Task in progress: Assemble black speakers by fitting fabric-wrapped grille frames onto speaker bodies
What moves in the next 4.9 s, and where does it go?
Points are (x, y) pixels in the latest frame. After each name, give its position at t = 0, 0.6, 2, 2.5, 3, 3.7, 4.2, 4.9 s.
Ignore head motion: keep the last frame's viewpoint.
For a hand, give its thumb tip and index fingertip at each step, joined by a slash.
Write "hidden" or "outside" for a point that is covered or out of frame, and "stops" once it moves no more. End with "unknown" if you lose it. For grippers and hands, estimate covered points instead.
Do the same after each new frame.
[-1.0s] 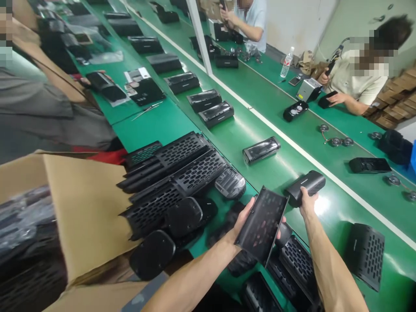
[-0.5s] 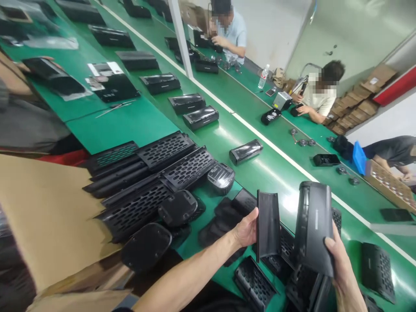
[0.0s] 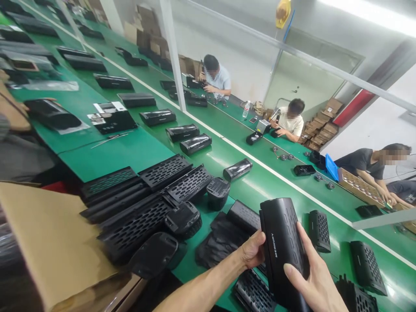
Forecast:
black speaker body: (283, 250) (284, 248) (301, 240) (307, 253) (292, 239) (280, 245) (274, 246) (264, 252)
black perforated grille frame: (265, 238) (266, 242) hidden hidden hidden (286, 228) (281, 229) (267, 246)
left hand: (264, 235)/(283, 229) (271, 234)/(285, 236) (288, 228)/(291, 200) (286, 242)/(302, 199) (279, 238)/(279, 206) (267, 255)/(269, 213) (265, 237)/(267, 210) (261, 227)/(260, 214)
right hand: (287, 262)/(299, 224) (290, 264)/(300, 225) (311, 282)/(344, 271) (326, 303)/(354, 277) (299, 264)/(322, 239) (313, 281)/(327, 243) (307, 280)/(317, 248) (302, 262)/(299, 247)

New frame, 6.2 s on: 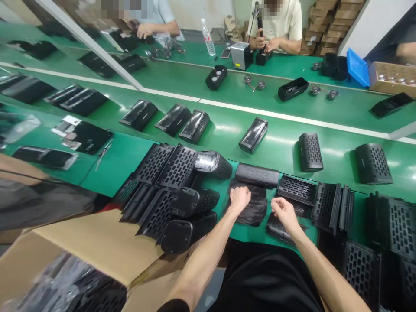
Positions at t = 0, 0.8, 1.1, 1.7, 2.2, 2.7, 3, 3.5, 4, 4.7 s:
black fabric sheet: hidden (272, 219) (286, 232) (285, 235) (284, 233) (284, 232) (283, 231) stops
left hand: (249, 193)/(249, 197) (257, 215)/(259, 215) (270, 221)/(271, 210) (272, 218)/(271, 213) (270, 214)/(269, 209) (272, 212)/(270, 208) (270, 211)/(269, 206) (264, 207)/(267, 202) (267, 206)/(268, 202) (265, 209)/(267, 202)
right hand: (270, 203)/(272, 204) (278, 224)/(280, 230) (301, 235)/(304, 233) (304, 229)/(305, 230) (305, 226)/(306, 225) (307, 225)/(308, 223) (307, 225)/(307, 223) (304, 222)/(307, 220) (307, 220)/(308, 220) (310, 223)/(308, 216)

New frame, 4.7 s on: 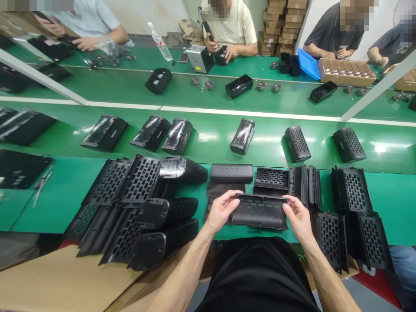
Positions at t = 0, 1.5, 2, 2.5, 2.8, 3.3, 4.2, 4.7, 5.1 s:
black speaker body: (242, 136) (240, 132) (232, 126) (249, 167) (245, 184) (243, 172) (260, 172) (262, 172) (262, 177)
black perforated grille frame: (259, 211) (214, 185) (216, 174) (247, 180) (247, 183) (233, 165) hidden hidden (264, 152)
black fabric sheet: (259, 214) (213, 186) (216, 175) (247, 181) hidden hidden hidden hidden hidden
left hand: (239, 200)/(242, 193) (202, 173)/(226, 176) (199, 168)/(226, 163) (233, 173)/(249, 159) (235, 180)/(253, 159) (231, 172)/(242, 150) (227, 180)/(224, 120) unknown
right hand: (283, 203)/(282, 198) (244, 133)/(249, 131) (236, 126)/(242, 124) (266, 176)/(273, 139) (265, 187)/(269, 149) (273, 188)/(295, 145) (290, 190)/(317, 152) (281, 181)/(273, 146) (289, 191)/(301, 149)

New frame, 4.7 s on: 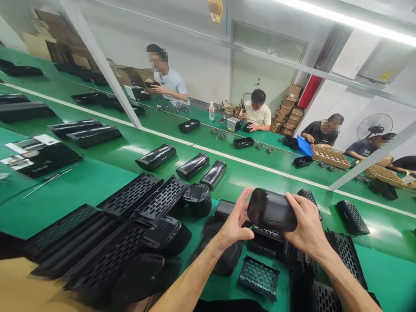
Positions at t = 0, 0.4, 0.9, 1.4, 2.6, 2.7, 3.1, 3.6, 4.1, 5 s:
black speaker body: (273, 211) (272, 214) (271, 220) (268, 224) (274, 188) (276, 189) (282, 194) stops
black perforated grille frame: hidden (273, 197) (272, 203) (269, 210) (276, 187) (278, 188) (283, 193) stops
black perforated grille frame: (259, 277) (259, 277) (259, 277) (259, 277) (259, 277) (259, 277) (259, 277) (259, 277) (258, 282) (259, 268)
black fabric sheet: hidden hidden hidden hidden (227, 247) (227, 250) (229, 252) (248, 288) (258, 285) (258, 271)
right hand: (283, 225)/(282, 194) (290, 232)/(298, 202) (285, 241)/(295, 214) (284, 234)/(286, 223) (279, 192)/(279, 196) (280, 194)/(280, 198) (256, 233)/(258, 224) (262, 286)/(263, 293) (273, 280)/(275, 280) (278, 264)/(277, 259)

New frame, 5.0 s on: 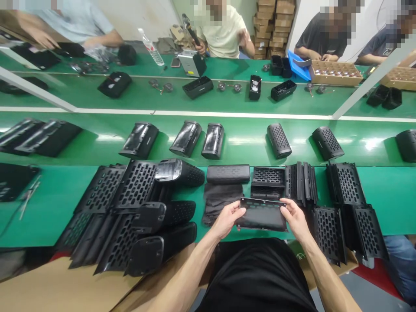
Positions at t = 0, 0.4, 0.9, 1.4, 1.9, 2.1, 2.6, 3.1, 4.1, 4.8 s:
black speaker body: (213, 140) (213, 140) (213, 140) (213, 140) (213, 140) (213, 140) (213, 140) (213, 140) (224, 134) (261, 181)
black perforated grille frame: (262, 214) (261, 216) (262, 217) (263, 215) (263, 213) (262, 211) (261, 210) (257, 207) (208, 191) (234, 191)
black fabric sheet: (262, 217) (261, 218) (262, 219) (263, 218) (263, 216) (262, 214) (261, 213) (258, 208) (211, 193) (236, 191)
left hand: (248, 209)/(247, 209) (246, 210)/(246, 209) (246, 210)/(248, 210) (245, 210)/(247, 209) (244, 208)/(248, 204) (247, 207)/(248, 202) (245, 202)/(245, 205) (235, 196)/(241, 201) (195, 184)/(226, 184) (217, 189)/(245, 179)
right hand: (280, 207)/(279, 201) (278, 208)/(279, 201) (281, 207)/(281, 201) (281, 209)/(283, 197) (282, 207)/(283, 195) (281, 206)/(282, 194) (281, 201)/(279, 194) (280, 194)/(276, 191) (222, 131)/(227, 136) (273, 178)/(277, 150)

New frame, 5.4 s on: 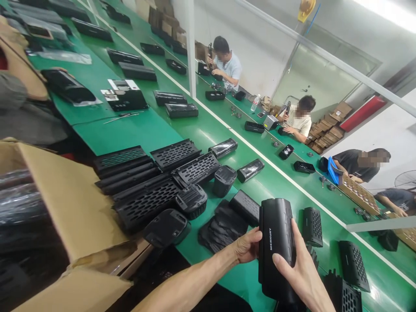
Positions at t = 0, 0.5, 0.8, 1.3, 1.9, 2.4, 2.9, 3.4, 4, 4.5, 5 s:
black speaker body: (278, 250) (283, 238) (292, 228) (307, 243) (295, 246) (296, 253) (290, 255) (288, 253) (269, 261) (286, 218) hidden
black perforated grille frame: (262, 247) (265, 231) hidden hidden hidden (280, 232) (275, 237) (273, 237) (254, 260) (272, 220) hidden
left hand: (261, 234)/(274, 231) (270, 231)/(278, 225) (276, 228)/(278, 211) (274, 232)/(284, 192) (260, 241)/(264, 203) (255, 251)/(257, 215) (251, 245)/(254, 216) (253, 240)/(253, 217) (246, 238)/(246, 226) (249, 214)/(244, 204) (251, 252)/(251, 250)
right hand: (276, 253)/(293, 220) (285, 252)/(300, 223) (283, 258)/(317, 248) (296, 268)/(316, 249) (288, 261)/(293, 229) (290, 279)/(304, 244) (282, 284)/(296, 252) (282, 276)/(290, 256) (274, 275)/(271, 265) (287, 234)/(288, 231) unknown

